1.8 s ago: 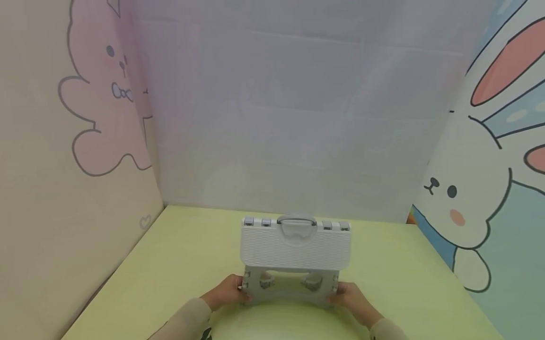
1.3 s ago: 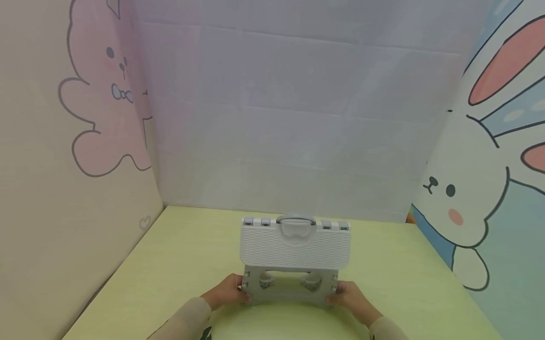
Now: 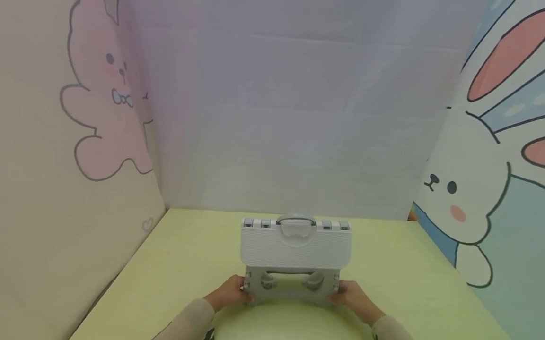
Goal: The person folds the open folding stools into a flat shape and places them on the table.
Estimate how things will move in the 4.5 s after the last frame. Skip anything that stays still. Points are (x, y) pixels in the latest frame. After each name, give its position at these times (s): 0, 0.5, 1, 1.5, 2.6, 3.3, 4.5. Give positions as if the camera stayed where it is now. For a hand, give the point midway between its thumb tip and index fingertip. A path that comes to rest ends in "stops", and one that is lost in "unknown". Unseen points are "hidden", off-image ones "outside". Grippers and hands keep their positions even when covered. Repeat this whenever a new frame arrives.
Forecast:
left hand: (252, 296) (253, 296) (253, 296) (253, 295) (253, 294) (252, 293) (247, 276)
right hand: (327, 294) (326, 296) (326, 295) (326, 294) (325, 293) (327, 292) (332, 278)

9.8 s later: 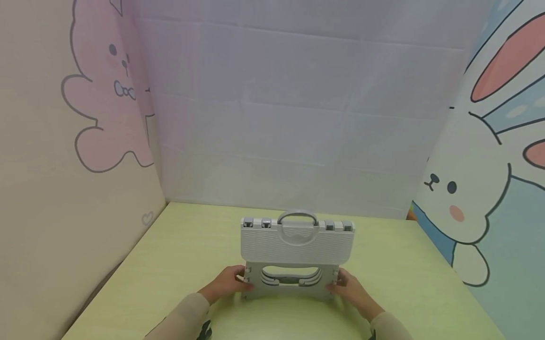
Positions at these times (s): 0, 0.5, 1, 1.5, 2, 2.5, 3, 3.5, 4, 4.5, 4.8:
left hand: (251, 282) (251, 282) (251, 283) (251, 283) (252, 272) (252, 263) (252, 262) (250, 263) (251, 263) (251, 266) (251, 269)
right hand: (327, 278) (327, 279) (327, 281) (327, 281) (327, 272) (327, 267) (326, 266) (324, 270) stops

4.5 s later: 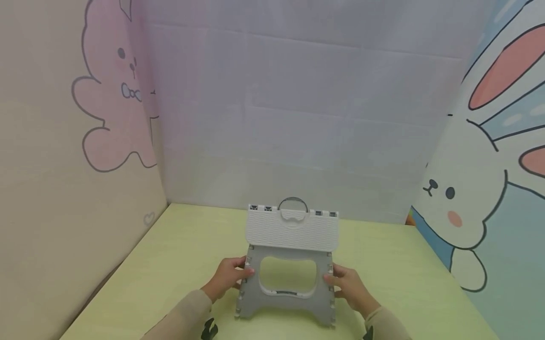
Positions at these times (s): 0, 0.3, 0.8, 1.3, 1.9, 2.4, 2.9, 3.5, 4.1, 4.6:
white and grey folding stool: (290, 261) (289, 265) (290, 272) (289, 276) (289, 280) (287, 283) (287, 287) (288, 290) (288, 293) (287, 295)
left hand: (251, 265) (252, 268) (253, 275) (253, 280) (253, 282) (251, 285) (252, 288) (253, 290) (253, 294) (251, 297)
right hand: (322, 270) (323, 273) (322, 279) (321, 282) (320, 285) (319, 288) (319, 291) (320, 294) stops

